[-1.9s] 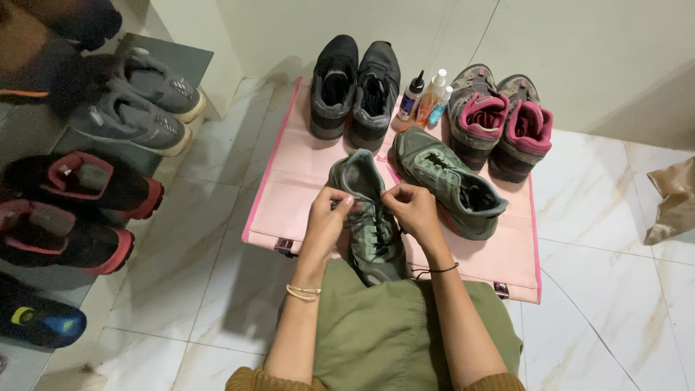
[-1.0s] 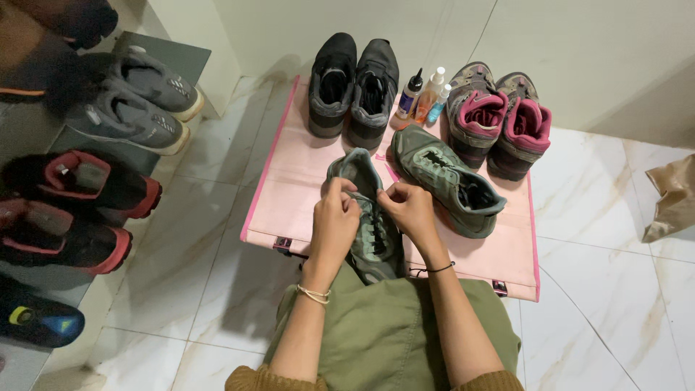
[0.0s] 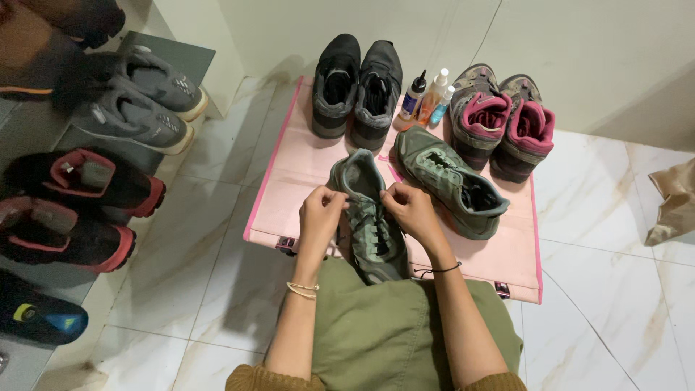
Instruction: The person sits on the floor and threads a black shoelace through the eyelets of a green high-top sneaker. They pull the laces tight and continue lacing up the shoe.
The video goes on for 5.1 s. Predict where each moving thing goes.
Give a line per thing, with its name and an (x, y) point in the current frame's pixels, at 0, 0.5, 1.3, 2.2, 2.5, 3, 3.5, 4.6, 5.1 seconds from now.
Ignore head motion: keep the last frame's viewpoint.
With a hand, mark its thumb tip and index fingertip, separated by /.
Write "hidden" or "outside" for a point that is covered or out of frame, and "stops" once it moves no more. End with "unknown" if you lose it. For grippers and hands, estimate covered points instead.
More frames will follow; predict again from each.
left hand: (342, 199)/(340, 206) (370, 210)/(359, 213) (367, 208)/(363, 216) (353, 200)/(348, 208) (376, 202)/(368, 210) (359, 204)/(366, 211) (354, 197)/(360, 203) (362, 223)/(363, 215) (351, 217)/(354, 216)
right hand: (381, 194)/(384, 199) (374, 197)/(379, 204) (379, 197)/(380, 203) (381, 197)/(382, 203) (378, 197)/(379, 202) (379, 197)/(382, 206) (378, 195)/(383, 206) (370, 226)/(377, 220) (370, 226)/(372, 221)

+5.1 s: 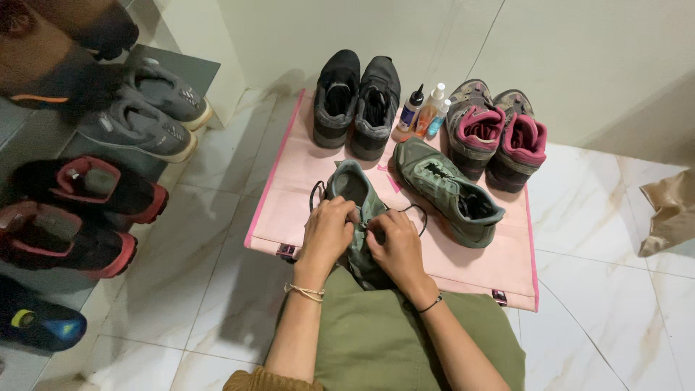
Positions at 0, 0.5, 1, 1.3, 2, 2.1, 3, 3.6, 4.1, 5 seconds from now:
left hand: (351, 225)/(354, 224) (362, 231)/(361, 222) (360, 229)/(356, 225) (361, 225)/(356, 224) (366, 232)/(365, 223) (367, 232)/(366, 224) (363, 228)/(362, 224) (356, 226)/(361, 215) (351, 216)/(353, 213) (359, 207)/(359, 204)
right hand: (369, 234)/(371, 229) (383, 227)/(377, 223) (372, 228)/(373, 222) (368, 232)/(367, 223) (372, 233)/(376, 228) (374, 235)/(379, 229) (368, 234)/(375, 224) (370, 238)/(378, 230) (381, 240)/(386, 228) (372, 240)/(383, 229)

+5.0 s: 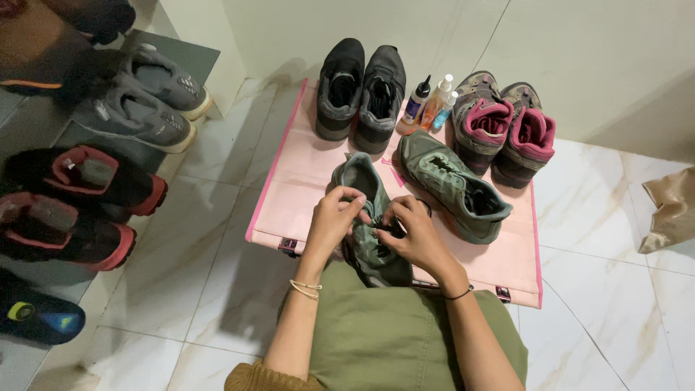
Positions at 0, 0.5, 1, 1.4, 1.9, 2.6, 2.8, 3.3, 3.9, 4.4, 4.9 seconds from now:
left hand: (364, 201)/(364, 198) (360, 190)/(362, 188) (330, 178)/(332, 176) (328, 179)/(329, 175) (354, 224)/(350, 212) (364, 218)/(362, 213) (369, 218)/(369, 212) (361, 210)/(360, 204) (368, 214)/(365, 210) stops
right hand: (377, 235)/(388, 224) (375, 231)/(381, 225) (400, 235)/(406, 237) (389, 235)/(393, 227) (380, 232)/(385, 230) (379, 234)/(386, 232) (378, 233)/(384, 226) (395, 242)/(405, 237) (397, 240)/(407, 241) (377, 233)/(386, 231) (392, 240)/(397, 231)

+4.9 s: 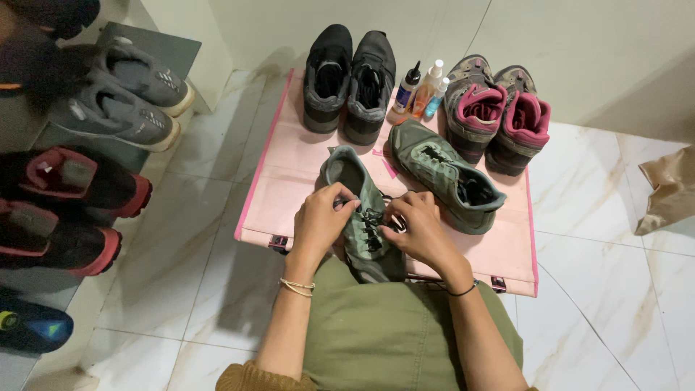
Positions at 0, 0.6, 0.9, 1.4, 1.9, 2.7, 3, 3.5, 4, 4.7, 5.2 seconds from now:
left hand: (357, 204)/(354, 202) (354, 205)/(352, 203) (354, 205)/(352, 204) (355, 206)/(354, 205) (353, 206)/(353, 202) (363, 212)/(366, 212) (360, 210)/(364, 209) (359, 212)/(364, 211) (371, 215)/(366, 216) (365, 226)/(358, 222) (367, 225)/(359, 221)
right hand: (384, 234)/(388, 224) (398, 245)/(405, 242) (370, 229)/(379, 226) (380, 232)/(386, 228) (389, 240)/(399, 240) (392, 219)/(392, 210) (371, 220)/(372, 212) (368, 215)/(374, 213) (376, 210)/(374, 208) (371, 221)/(372, 210) (368, 217)/(369, 209)

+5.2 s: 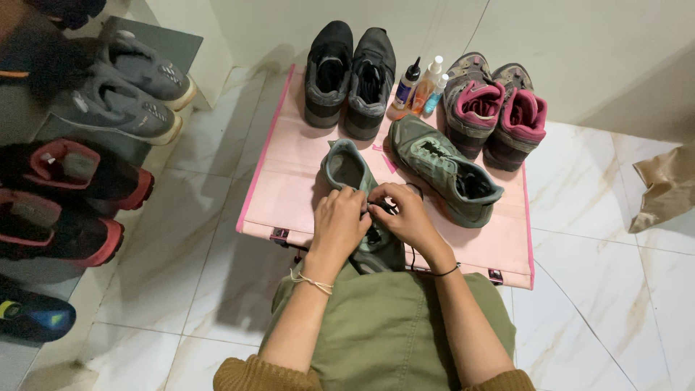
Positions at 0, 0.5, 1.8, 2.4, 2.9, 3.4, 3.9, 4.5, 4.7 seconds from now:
left hand: (367, 216)/(359, 212) (367, 219)/(357, 206) (379, 228)/(360, 227) (359, 215)/(357, 213) (369, 218)/(359, 220) (377, 247)/(376, 246) (370, 223)/(365, 226) (362, 211)/(363, 214) (364, 210)/(363, 214)
right hand: (368, 208)/(370, 201) (371, 206)/(372, 201) (370, 206)/(373, 197) (368, 213)/(373, 201) (373, 213)/(373, 202) (377, 210)/(379, 199) (371, 216)/(375, 214) (370, 219)/(373, 220) (370, 229)/(372, 229)

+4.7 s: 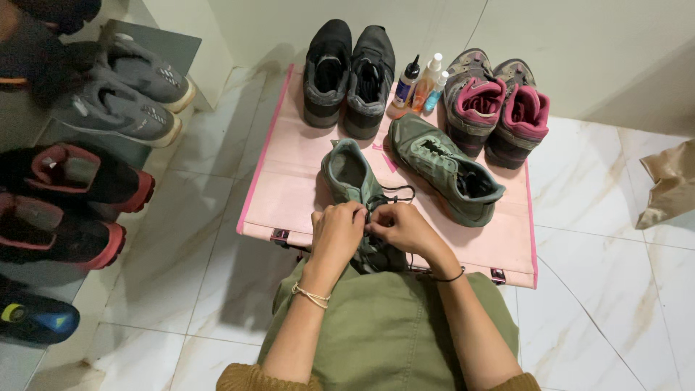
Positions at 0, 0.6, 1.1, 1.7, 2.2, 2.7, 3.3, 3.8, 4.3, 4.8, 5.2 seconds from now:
black shoelace: (376, 214) (380, 220) (379, 219) (378, 228) (384, 227) (379, 224) (372, 222) (367, 219) (361, 216) (370, 218) (364, 221)
left hand: (363, 210)/(363, 213) (383, 235)/(383, 231) (369, 222)/(366, 221) (365, 220)/(364, 225) (375, 238)/(376, 241) (357, 217)/(356, 222) (361, 228)/(369, 219) (355, 198)/(354, 193) (296, 206)/(270, 178) (362, 235)/(363, 228) (354, 229)/(353, 220)
right hand: (370, 229)/(372, 229) (372, 216)/(370, 222) (377, 256)/(375, 259) (380, 236)/(378, 239) (381, 212)/(381, 218) (390, 221)/(393, 222) (381, 223)/(380, 218) (369, 226)/(375, 225) (370, 228)/(372, 220) (372, 227)/(378, 223) (368, 228)/(370, 219)

